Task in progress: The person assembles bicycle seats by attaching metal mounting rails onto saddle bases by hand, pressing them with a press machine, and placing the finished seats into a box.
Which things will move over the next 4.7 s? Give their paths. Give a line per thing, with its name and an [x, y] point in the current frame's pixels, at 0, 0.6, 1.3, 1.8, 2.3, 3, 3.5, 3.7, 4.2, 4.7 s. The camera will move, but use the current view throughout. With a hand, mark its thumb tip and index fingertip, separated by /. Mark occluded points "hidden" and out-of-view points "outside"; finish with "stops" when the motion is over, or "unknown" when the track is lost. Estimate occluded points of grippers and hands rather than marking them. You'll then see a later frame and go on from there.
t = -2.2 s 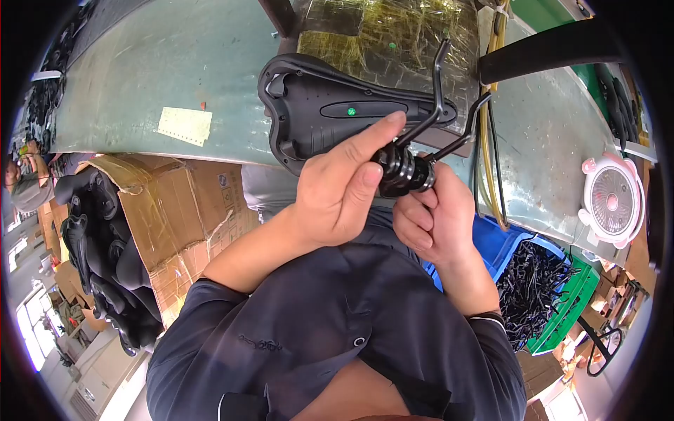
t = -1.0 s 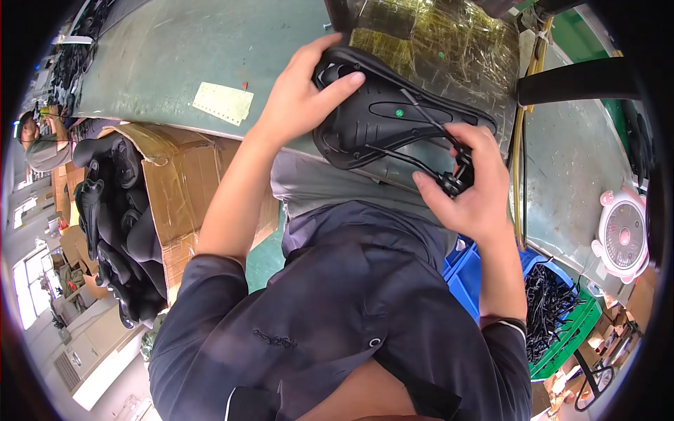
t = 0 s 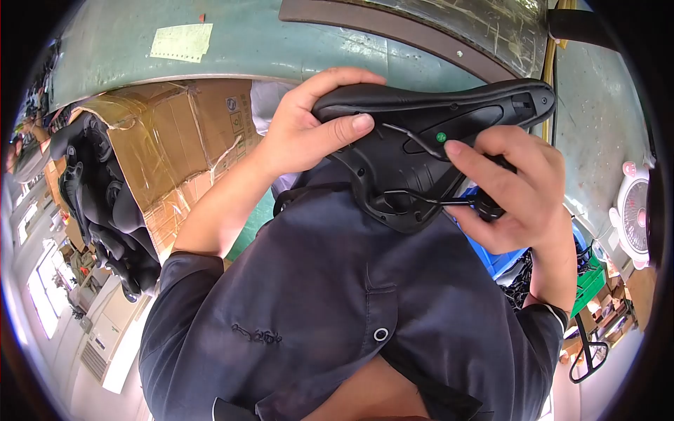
black bicycle saddle: [423, 137] [428, 144] [425, 156] [431, 24] outside outside [587, 146] hidden hidden hidden
black metal saddle rail with clamp: [484, 189] [477, 206] [426, 208] outside hidden hidden [576, 84] [616, 99] hidden hidden
left hand: [370, 123]/[378, 82] [358, 119]/[381, 93] [385, 145]/[404, 108] [342, 0]/outside outside unknown
right hand: [466, 206]/[453, 153] [467, 221]/[451, 170] [446, 212]/[424, 183] [495, 63]/[537, 3] outside unknown

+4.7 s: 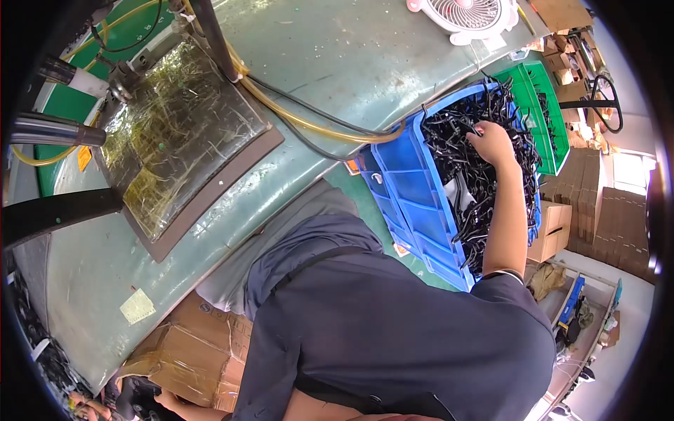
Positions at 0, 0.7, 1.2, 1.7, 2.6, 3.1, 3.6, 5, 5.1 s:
black bicycle saddle: hidden [135, 398] [121, 398] [186, 222] [193, 227] [204, 237] [209, 237] [166, 159] [158, 153]
black metal saddle rail with clamp: hidden [465, 91] [367, 61] [325, 103] [217, 222] [229, 242] [241, 240] [149, 138] [143, 138]
left hand: [157, 373]/[166, 385] [144, 385]/[144, 403] outside [166, 253]/[143, 231] [144, 239]/[148, 226] [152, 234]/[158, 223] [161, 224]/[164, 219] [166, 175]/[160, 182] [160, 170]/[156, 174]
right hand: [471, 136]/[477, 128] [467, 75]/[460, 85] [350, 56]/[368, 44] [304, 130]/[300, 83] [223, 238]/[183, 221] [233, 252]/[193, 234] [240, 252]/[208, 225] [182, 160]/[173, 126] [176, 153]/[165, 126]

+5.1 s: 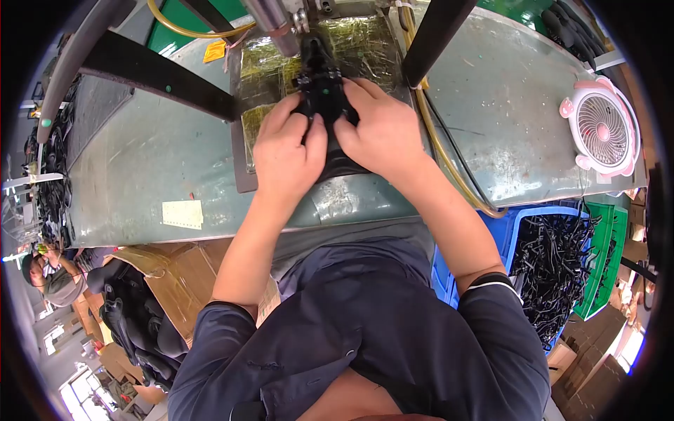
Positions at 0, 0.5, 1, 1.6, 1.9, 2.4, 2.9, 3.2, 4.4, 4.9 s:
black bicycle saddle: [325, 103] [316, 92] [319, 117] [504, 51] hidden hidden hidden hidden hidden hidden
black metal saddle rail with clamp: [318, 79] [310, 56] [301, 75] hidden hidden hidden hidden hidden hidden hidden
black bicycle saddle: hidden hidden hidden hidden hidden [133, 307] [141, 206] [230, 178] [216, 189] [218, 196]
left hand: [318, 118]/[309, 119] [303, 94]/[284, 86] [287, 122]/[275, 98] [168, 214]/[169, 207] [128, 283]/[119, 284] [141, 332]/[134, 335] [158, 224]/[135, 210] [219, 150]/[199, 151] [184, 168]/[173, 153] [181, 189]/[175, 174]
right hand: [343, 115]/[346, 84] [307, 89]/[345, 47] [379, 118]/[371, 70] [503, 65]/[499, 65] [478, 57]/[484, 48] [563, 210]/[577, 207] [560, 253]/[568, 255] [559, 258]/[564, 265] [585, 215]/[588, 227] [583, 214]/[586, 220]

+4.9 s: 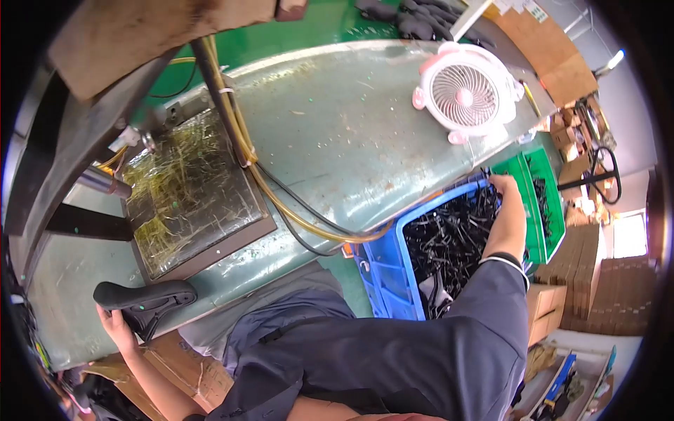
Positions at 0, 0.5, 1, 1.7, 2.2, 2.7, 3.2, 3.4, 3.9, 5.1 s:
black bicycle saddle: [142, 302] [141, 298] [147, 280] [154, 271] [174, 267] [180, 269] [190, 281] [193, 283] [195, 282] [174, 240]
black metal saddle rail with clamp: [491, 179] [512, 177] [541, 219] [412, 132] [346, 182] [291, 211] [208, 292] [215, 296] [207, 296] [164, 221]
black metal saddle rail with clamp: hidden hidden [504, 196] [354, 108] [378, 101] stops
left hand: [113, 302]/[105, 291] [113, 297]/[108, 285] [118, 276]/[114, 264] [121, 275]/[124, 268] [141, 271]/[129, 264] [151, 269]/[133, 262] [144, 267]/[149, 254] [144, 275]/[150, 262] [147, 275]/[155, 262] [175, 253]/[167, 256]
right hand: [487, 180]/[495, 183] [505, 174]/[512, 177] [531, 212]/[548, 223] [380, 135]/[399, 103] [328, 201]/[320, 161] [277, 227]/[275, 190] [205, 300]/[180, 275] [212, 305]/[188, 279] [206, 306]/[181, 285] [184, 244]/[182, 210]

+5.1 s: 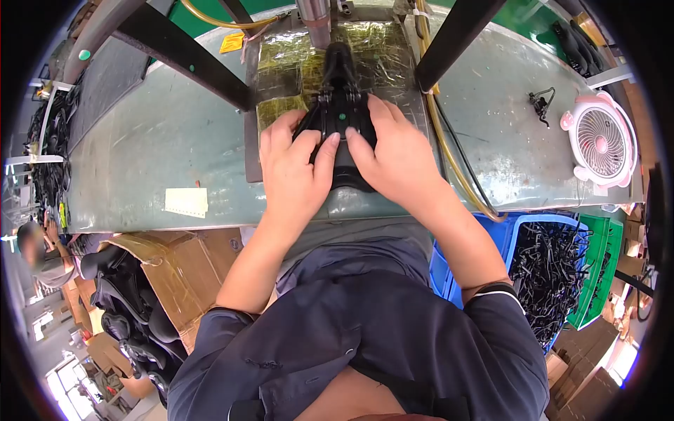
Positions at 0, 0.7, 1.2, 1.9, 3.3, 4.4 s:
black bicycle saddle: [341, 124] [329, 89] [335, 97] [524, 83] hidden hidden
black metal saddle rail with clamp: [339, 98] [327, 51] [333, 59] [505, 92] hidden hidden
black metal saddle rail with clamp: [540, 104] [540, 104] [540, 104] [540, 104] [585, 213] [385, 235]
left hand: [331, 139]/[318, 139] [323, 84]/[313, 87] [319, 95]/[298, 76] [334, 168]/[337, 163] [403, 195]/[406, 190] [333, 221]/[336, 225]
right hand: [354, 134]/[371, 97] [341, 71]/[355, 66] [340, 94]/[374, 61] [509, 113]/[510, 113] [620, 183]/[606, 173] [624, 143]/[637, 146]

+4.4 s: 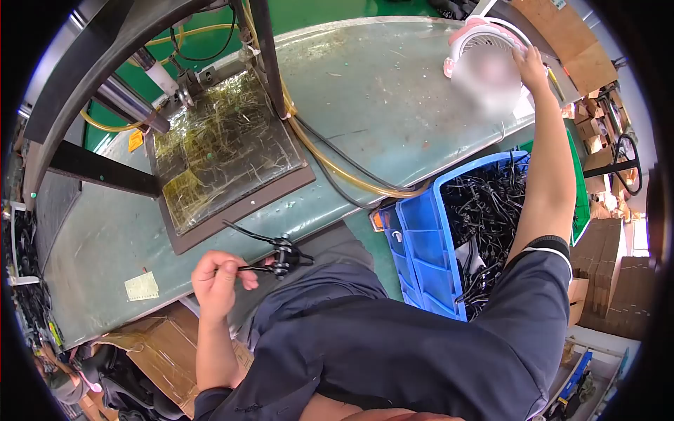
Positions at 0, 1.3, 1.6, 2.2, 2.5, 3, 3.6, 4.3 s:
black metal saddle rail with clamp: [283, 257] [242, 247] stops
pink and white desk fan: [488, 63] [442, 72] [391, 87] [382, 45] [468, 58] [464, 67] [517, 92] [477, 77]
left hand: [229, 261]/[235, 264] [194, 252]/[203, 253] stops
right hand: [514, 47]/[530, 42] [407, 101]/[426, 109] [378, 134]/[385, 135] [365, 80]/[368, 79] [436, 63]/[447, 69] [431, 78]/[443, 83] [487, 89]/[498, 97] [453, 90]/[468, 98]

